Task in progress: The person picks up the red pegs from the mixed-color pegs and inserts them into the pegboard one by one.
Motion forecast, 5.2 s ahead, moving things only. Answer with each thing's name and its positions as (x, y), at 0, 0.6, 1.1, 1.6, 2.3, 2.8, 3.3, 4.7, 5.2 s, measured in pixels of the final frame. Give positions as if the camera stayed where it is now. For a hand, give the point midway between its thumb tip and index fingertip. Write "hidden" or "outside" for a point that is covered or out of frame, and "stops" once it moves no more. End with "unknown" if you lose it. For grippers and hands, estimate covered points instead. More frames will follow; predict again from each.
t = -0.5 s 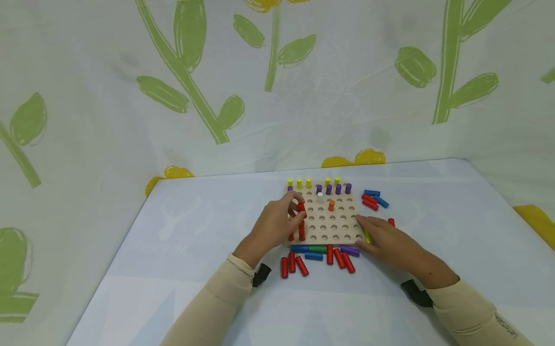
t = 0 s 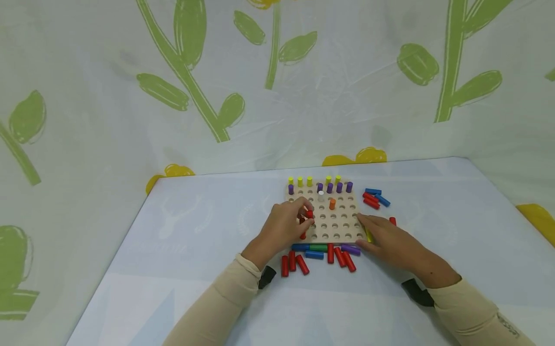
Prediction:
red peg: (284, 266) (284, 266) (284, 266) (284, 266) (284, 266) (284, 266) (284, 266) (283, 260) (293, 237)
left hand: (311, 218) (313, 220) (313, 222) (313, 223) (315, 219) (297, 224) (287, 253) (286, 266) (296, 243)

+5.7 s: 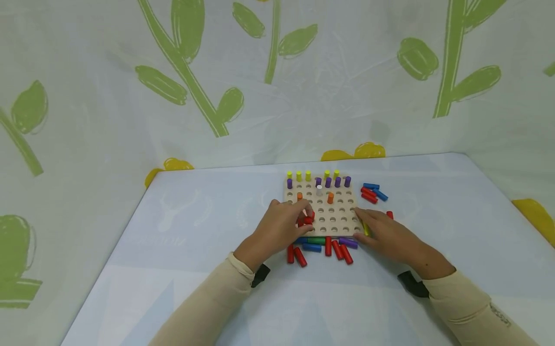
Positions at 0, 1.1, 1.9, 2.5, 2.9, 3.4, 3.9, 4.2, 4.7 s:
left hand: (310, 225) (312, 227) (314, 225) (302, 235) (293, 248) (292, 254) stops

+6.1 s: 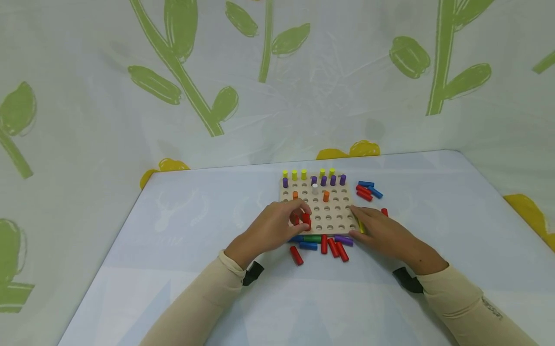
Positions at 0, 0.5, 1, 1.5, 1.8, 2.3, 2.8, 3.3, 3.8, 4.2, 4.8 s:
red peg: (306, 218) (317, 210) (317, 211) (317, 211) stops
red peg: (297, 255) (297, 255) (297, 255) (297, 255) (297, 255) (297, 255) (297, 255) (297, 255) (296, 255) (297, 253) (303, 245)
left hand: (308, 224) (318, 212) (319, 211) (319, 212) (319, 213) (316, 213) (301, 240) (295, 253) (296, 259) (299, 260) (306, 251)

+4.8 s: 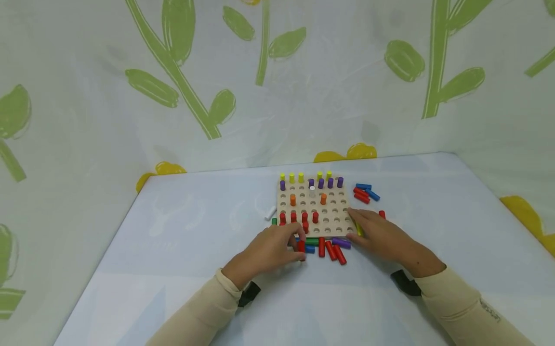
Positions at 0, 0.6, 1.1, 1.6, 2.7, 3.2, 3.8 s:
red peg: (301, 247) (313, 223) (316, 223) (316, 224) stops
left hand: (304, 253) (317, 227) (318, 228) (319, 228) (284, 226) stops
right hand: (346, 225) (346, 225) (345, 225) (346, 225) (344, 227) (336, 247) (332, 257)

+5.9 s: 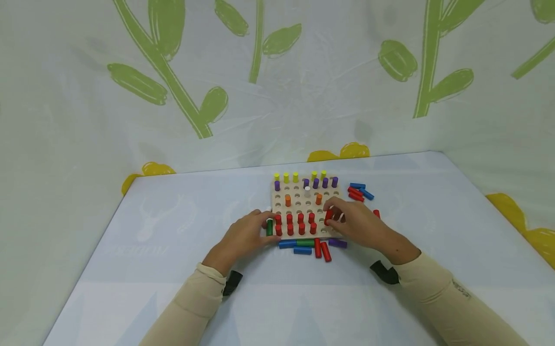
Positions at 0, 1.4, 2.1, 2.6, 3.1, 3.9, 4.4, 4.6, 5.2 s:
right hand: (324, 220) (322, 220) (320, 220) (319, 219) (321, 224) (322, 249) (322, 253) stops

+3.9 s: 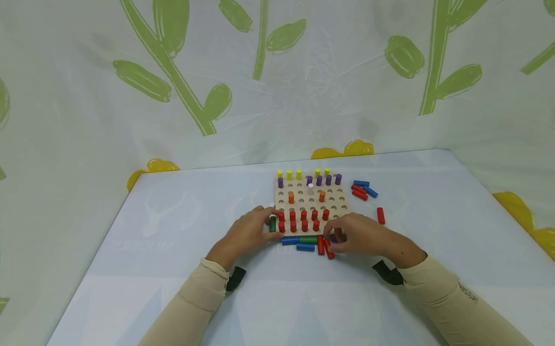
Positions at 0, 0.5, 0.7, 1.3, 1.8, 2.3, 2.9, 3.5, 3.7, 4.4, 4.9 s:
red peg: (328, 248) (328, 248) (327, 247) (329, 248) (327, 250) (328, 239) (329, 223) stops
right hand: (326, 247) (325, 251) (324, 251) (325, 255) (323, 256) (324, 244) (325, 228) (325, 227) (325, 227) (325, 229) (323, 236)

